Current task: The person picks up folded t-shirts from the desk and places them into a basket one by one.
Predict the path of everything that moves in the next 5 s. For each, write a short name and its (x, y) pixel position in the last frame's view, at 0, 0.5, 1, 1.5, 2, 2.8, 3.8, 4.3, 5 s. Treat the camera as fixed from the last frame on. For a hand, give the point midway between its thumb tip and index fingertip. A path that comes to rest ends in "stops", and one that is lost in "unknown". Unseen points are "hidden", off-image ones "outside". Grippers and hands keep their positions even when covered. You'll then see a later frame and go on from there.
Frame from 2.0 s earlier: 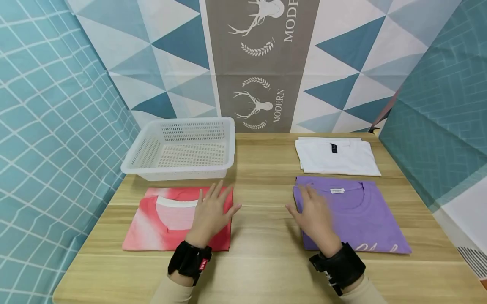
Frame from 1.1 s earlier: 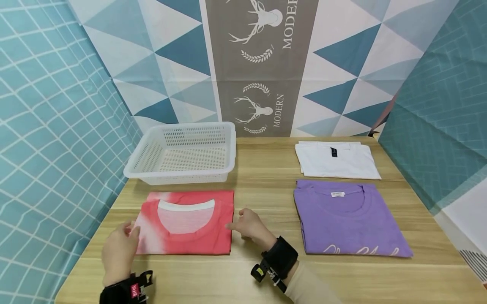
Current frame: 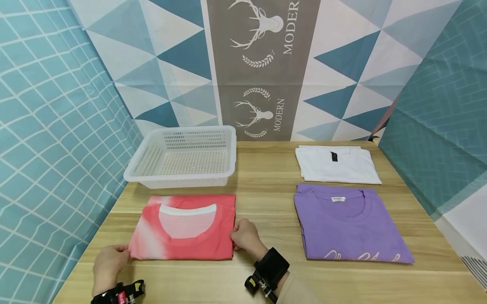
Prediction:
folded pink and white t-shirt: (186, 228) (198, 227) (217, 227) (220, 226) (221, 226) (247, 229) stops
left hand: (122, 253) (136, 251) unknown
right hand: (229, 239) (242, 238) (263, 236) (263, 221) (263, 221) (289, 223) (283, 211) stops

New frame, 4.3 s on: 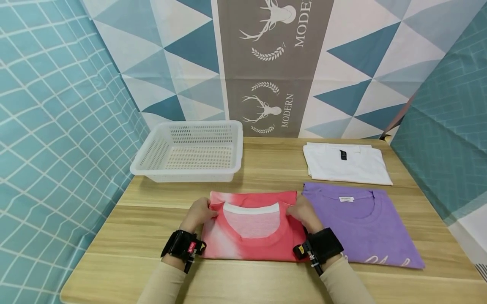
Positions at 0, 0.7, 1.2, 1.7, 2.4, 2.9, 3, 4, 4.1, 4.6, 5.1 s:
folded pink and white t-shirt: (253, 226) (253, 226) (255, 226) (255, 226) (251, 217) (244, 204) (243, 202) (212, 171) (208, 168) (194, 155) (186, 143)
left hand: (210, 216) (213, 214) (214, 213) (211, 215) (205, 208) (192, 197) (190, 195) (151, 162) (148, 159) (132, 144) (125, 129)
right hand: (287, 208) (288, 212) (291, 214) (293, 216) (289, 210) (286, 200) (285, 198) (260, 165) (257, 163) (243, 149) (236, 135)

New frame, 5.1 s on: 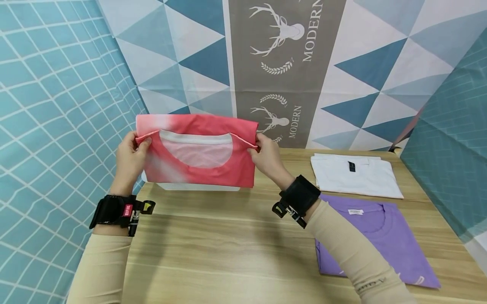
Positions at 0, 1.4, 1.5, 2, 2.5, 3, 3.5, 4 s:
folded pink and white t-shirt: (198, 151) (194, 158) (194, 161) (194, 163) (196, 163) (199, 164) stops
left hand: (141, 137) (145, 153) (146, 156) (148, 164) (154, 165) (162, 165) stops
right hand: (245, 144) (231, 157) (231, 159) (229, 163) (227, 165) (224, 167) (221, 167) (223, 162)

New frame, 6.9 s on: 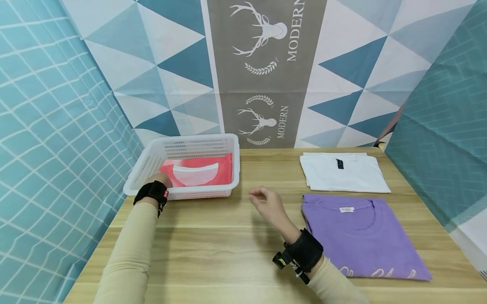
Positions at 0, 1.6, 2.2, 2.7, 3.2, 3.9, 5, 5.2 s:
folded purple t-shirt: (361, 235) (361, 235) (361, 235) (358, 235) (359, 236) (339, 236) (320, 240) (316, 241)
right hand: (245, 196) (326, 208) (409, 240) (414, 273) (414, 273) (388, 270) (362, 240) (359, 242)

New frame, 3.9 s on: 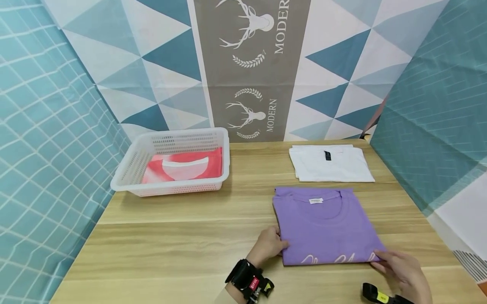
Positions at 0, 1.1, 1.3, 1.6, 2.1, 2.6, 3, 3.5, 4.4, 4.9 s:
folded purple t-shirt: (326, 225) (308, 230) (304, 231) (291, 235) (264, 244) (263, 243) (263, 242) (263, 241) (262, 236) (262, 230)
left hand: (283, 247) (259, 227) (255, 228) (240, 233) (211, 241) (214, 227) (218, 224) (220, 224) (217, 217) (214, 216)
right hand: (371, 255) (348, 229) (345, 230) (330, 234) (302, 241) (293, 227) (288, 222) (289, 219) (295, 216) (299, 213)

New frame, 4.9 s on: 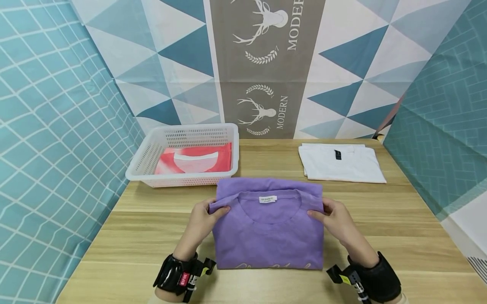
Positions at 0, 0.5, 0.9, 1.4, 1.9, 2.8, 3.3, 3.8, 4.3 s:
folded purple t-shirt: (269, 224) (264, 219) (260, 214) (254, 207) (242, 197) (206, 174) (192, 162) (186, 150) (182, 137)
left hand: (223, 208) (216, 207) (209, 203) (200, 194) (186, 186) (150, 166) (134, 151) (127, 137) (125, 126)
right hand: (306, 210) (304, 210) (302, 205) (297, 196) (285, 186) (252, 162) (237, 151) (230, 136) (226, 124)

